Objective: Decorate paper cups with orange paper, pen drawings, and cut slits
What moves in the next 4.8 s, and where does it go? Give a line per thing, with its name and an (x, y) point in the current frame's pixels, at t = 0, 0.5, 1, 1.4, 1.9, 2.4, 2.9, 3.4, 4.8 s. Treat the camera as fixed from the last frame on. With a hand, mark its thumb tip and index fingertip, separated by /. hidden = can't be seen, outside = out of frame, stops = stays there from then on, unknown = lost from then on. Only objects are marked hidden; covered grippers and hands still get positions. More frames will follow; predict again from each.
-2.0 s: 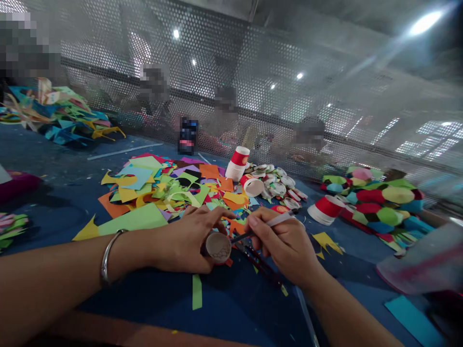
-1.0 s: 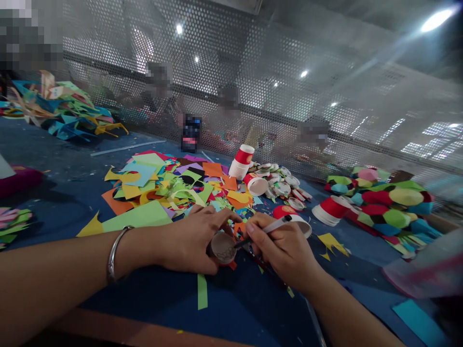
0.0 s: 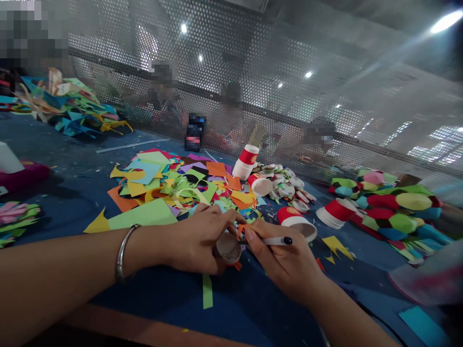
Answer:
right hand: (249, 234)/(254, 252) (251, 233)/(258, 255) (251, 232)/(257, 252) (250, 231)/(253, 251) (250, 231)/(253, 251) (251, 233)/(252, 252) (249, 232)/(251, 252) (246, 233)/(245, 250) (246, 235)/(244, 251)

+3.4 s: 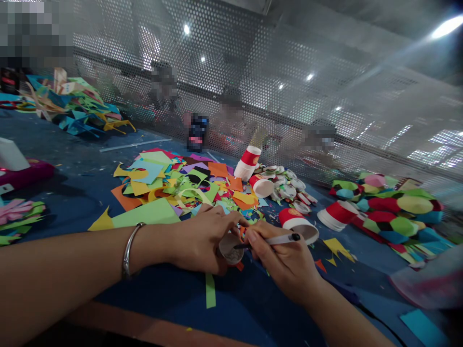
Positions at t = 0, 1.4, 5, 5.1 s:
white pen with black tip: (268, 242) (268, 243) (286, 225) (282, 225)
right hand: (250, 234)/(248, 251) (250, 236)/(247, 252) (269, 215)/(263, 226) (266, 216)/(260, 226)

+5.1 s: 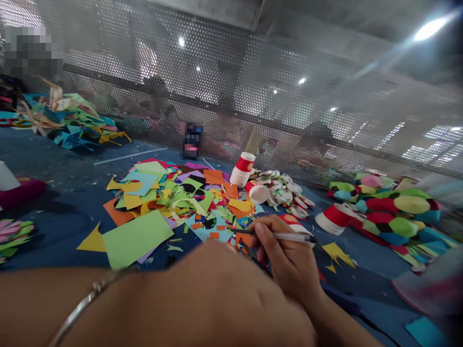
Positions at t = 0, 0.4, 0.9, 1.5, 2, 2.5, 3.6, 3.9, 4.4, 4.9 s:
white pen with black tip: (273, 235) (265, 243) (260, 248) (258, 248) (258, 248) (257, 250) (258, 252) stops
right hand: (257, 226)/(252, 237) (247, 234)/(246, 253) (241, 241)/(245, 263) (242, 239)/(242, 261) (240, 240)/(237, 257) (239, 243)/(239, 262) (239, 246)/(238, 264) stops

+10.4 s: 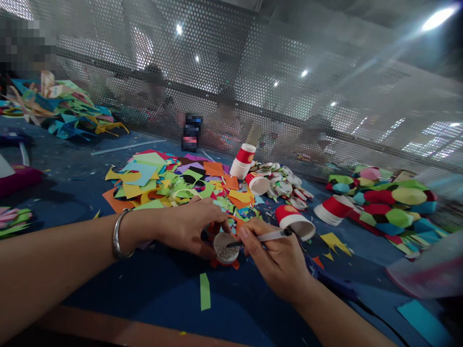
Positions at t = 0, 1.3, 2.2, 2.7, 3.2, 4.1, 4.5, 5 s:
right hand: (243, 231)/(243, 250) (245, 230)/(248, 251) (245, 228)/(247, 247) (246, 228)/(251, 247) stops

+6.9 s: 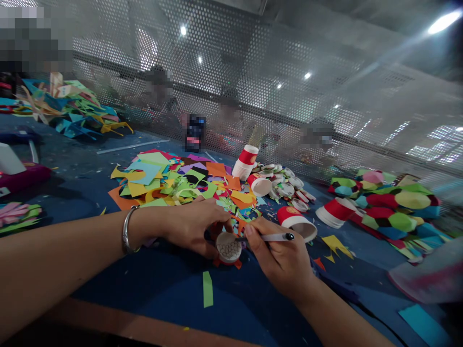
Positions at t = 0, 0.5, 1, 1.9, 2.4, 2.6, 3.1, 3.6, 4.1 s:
right hand: (249, 230)/(252, 246) (248, 228)/(250, 246) (246, 229)/(247, 246) (245, 230)/(244, 246) (244, 229)/(243, 246) (245, 231)/(244, 247) (245, 231)/(242, 245) (245, 231)/(242, 246) (244, 231)/(244, 249)

